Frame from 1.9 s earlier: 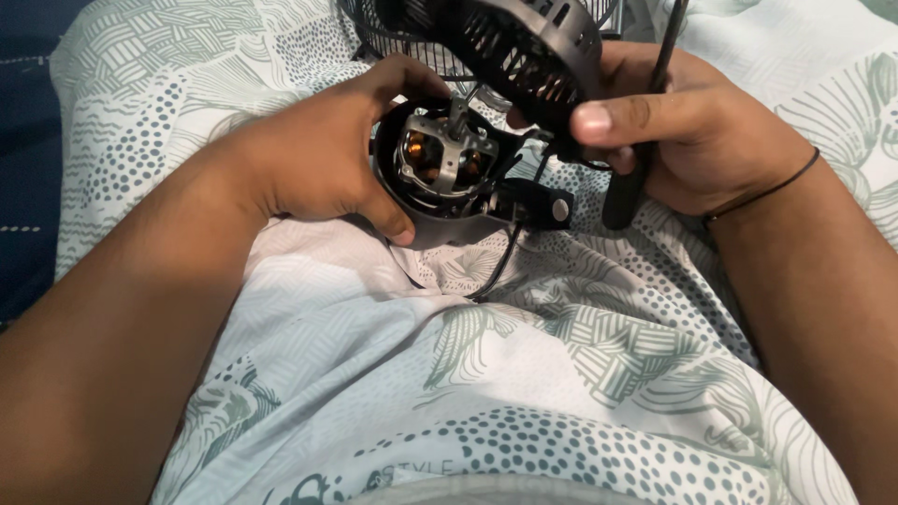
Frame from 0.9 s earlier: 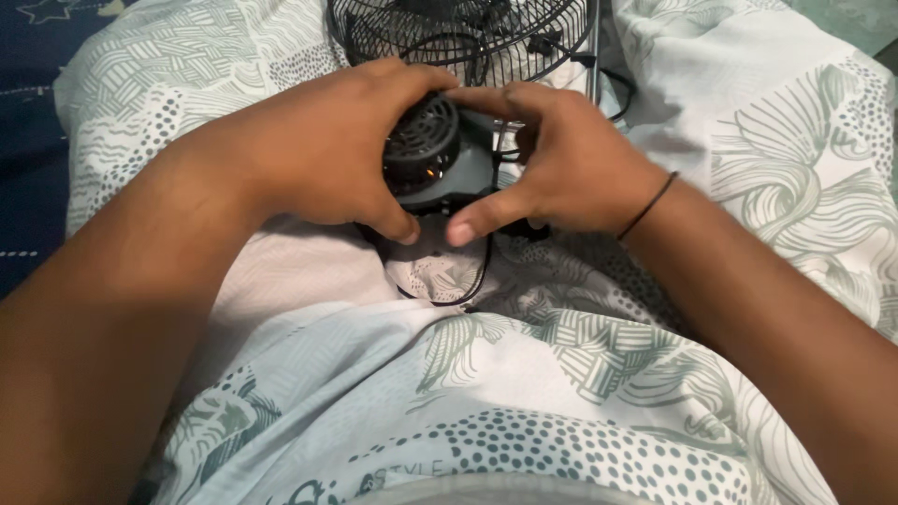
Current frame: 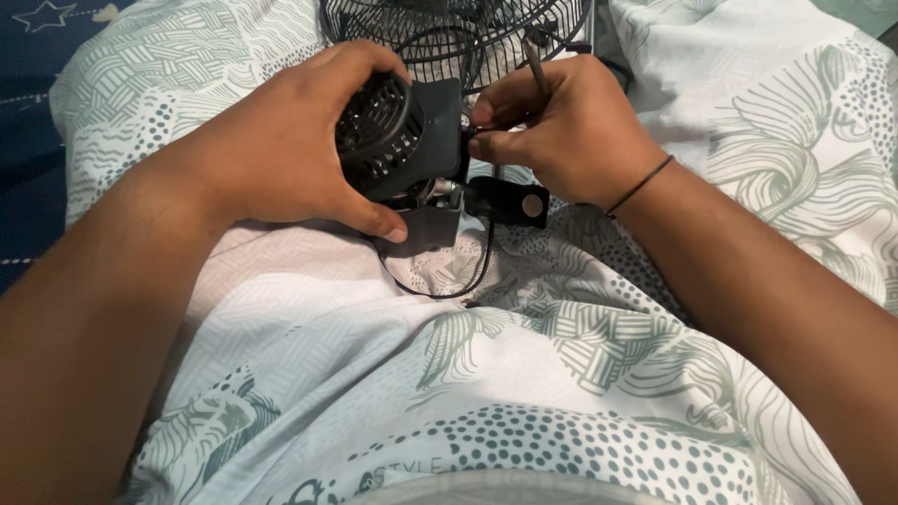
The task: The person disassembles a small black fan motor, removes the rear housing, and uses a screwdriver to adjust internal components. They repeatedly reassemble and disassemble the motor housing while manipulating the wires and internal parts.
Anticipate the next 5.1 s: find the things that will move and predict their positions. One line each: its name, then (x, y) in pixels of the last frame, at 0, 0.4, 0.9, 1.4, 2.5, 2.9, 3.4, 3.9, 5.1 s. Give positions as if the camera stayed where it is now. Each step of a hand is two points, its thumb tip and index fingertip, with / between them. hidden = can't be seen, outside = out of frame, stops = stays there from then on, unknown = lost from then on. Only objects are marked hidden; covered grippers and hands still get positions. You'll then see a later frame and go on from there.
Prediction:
black vented motor cover: (396, 133) (416, 142) (425, 135) (427, 105) (378, 94) (409, 128) (430, 144) (426, 145) (376, 63)
black fan motor body: (424, 217) (430, 217) (434, 214) (414, 207) (397, 195) (415, 215) (432, 209) (431, 220) (375, 144)
black-handled screwdriver: (540, 81) (548, 87) (545, 95) (534, 92) (478, 124) (487, 127) (496, 125) hidden (801, 207)
left hand: (390, 238)/(398, 86) (401, 240)/(417, 87) (403, 222)/(426, 78) (403, 193)/(427, 60) (376, 180)/(398, 59) (403, 212)/(422, 78) (419, 224)/(439, 118) (432, 191)/(302, 97) (338, 26)/(395, 34)
right hand: (479, 147)/(481, 128) (497, 166)/(497, 151) (499, 156)/(506, 149) (503, 149)/(507, 138) (442, 221)/(471, 129) (473, 224)/(484, 132) (482, 222)/(497, 143) (487, 226)/(497, 123) (527, 135)/(513, 93)

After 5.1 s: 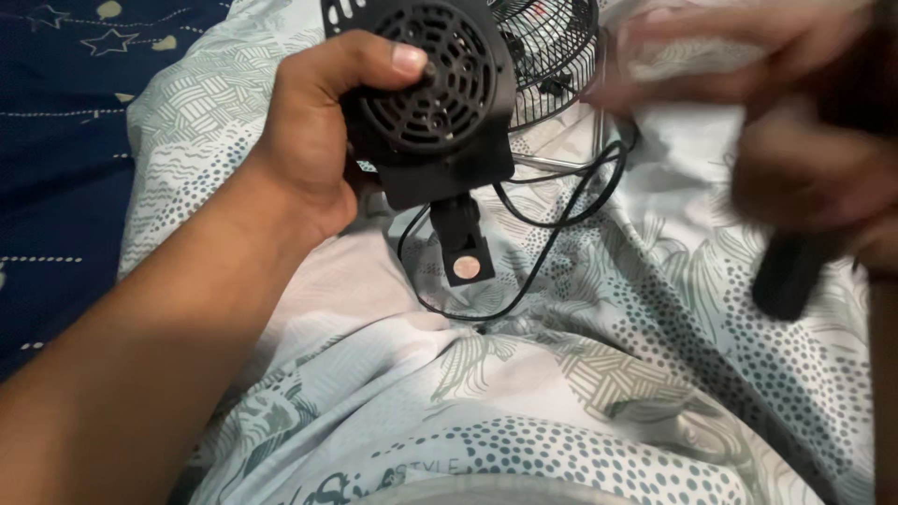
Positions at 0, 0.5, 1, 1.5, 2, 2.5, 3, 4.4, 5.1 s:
black vented motor cover: (428, 91) (480, 88) (490, 115) (500, 156) (504, 160) (502, 166) (498, 161) (434, 121) (351, 68)
black fan motor body: (421, 161) (480, 163) (485, 200) (498, 230) (504, 234) (503, 239) (499, 232) (444, 195) (378, 144)
black-handled screwdriver: (803, 238) (591, 141) (589, 191) (655, 116) (624, 121) (618, 135) (627, 170) (558, 203) (518, 209)
left hand: (401, 60)/(446, 67) (462, 248)/(495, 98) (457, 271)/(461, 75) (467, 299)/(478, 105) (470, 302)/(477, 106) (466, 309)/(473, 113) (471, 304)/(465, 109) (396, 104)/(472, 117) (316, 58)/(391, 62)
right hand: (559, 161)/(544, 122) (510, 253)/(523, 81) (528, 288)/(539, 86) (535, 156)/(535, 110) (532, 166)/(549, 146) (534, 160)/(547, 136) (535, 146)/(539, 146) (561, 97)/(521, 129) (474, 316)/(483, 310)

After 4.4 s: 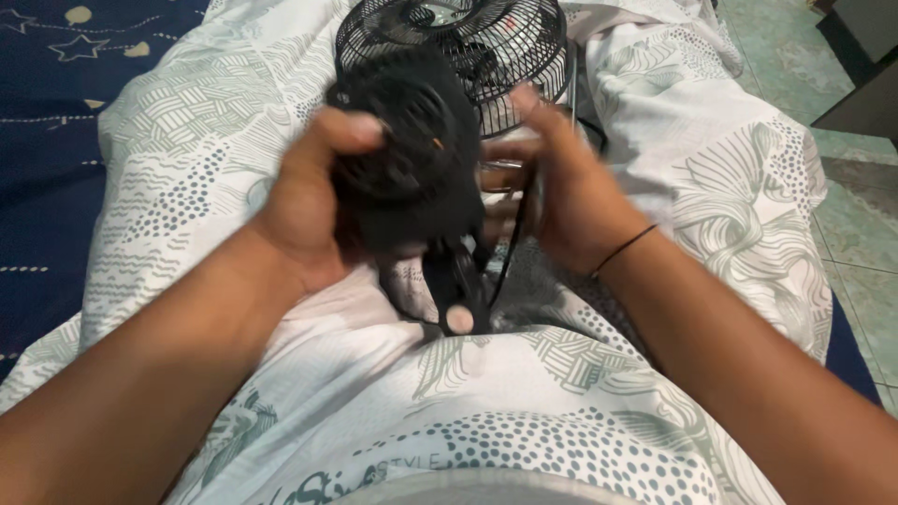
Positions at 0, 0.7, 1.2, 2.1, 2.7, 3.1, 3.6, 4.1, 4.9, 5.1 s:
black vented motor cover: (403, 140) (322, 89) (360, 115) (419, 161) (449, 196) (449, 195) (449, 194) (448, 189) (434, 180) (435, 182)
black fan motor body: (414, 210) (350, 162) (373, 183) (417, 225) (438, 255) (439, 257) (441, 256) (441, 254) (428, 247) (429, 246)
black-handled screwdriver: (522, 217) (485, 224) (485, 224) (485, 224) hidden hidden hidden hidden (491, 219) (497, 206)
small screw: hidden hidden hidden (519, 173) (505, 186) (490, 193) (486, 181) hidden hidden hidden
left hand: (365, 125)/(440, 136) (287, 80)/(361, 83) (337, 97)/(392, 109) (409, 151)/(453, 157) (444, 185)/(465, 195) (445, 185)/(462, 192) (446, 183)/(464, 196) (446, 175)/(451, 193) (404, 162)/(438, 159) (408, 168)/(436, 163)
right hand: (524, 117)/(489, 146) (448, 327)/(457, 320) (454, 343)/(465, 330) (550, 157)/(547, 153) (520, 192)/(512, 184) (502, 199)/(496, 199) (493, 188)/(498, 186) (487, 187)/(511, 188) (518, 240)/(479, 228) (515, 206)/(500, 192)

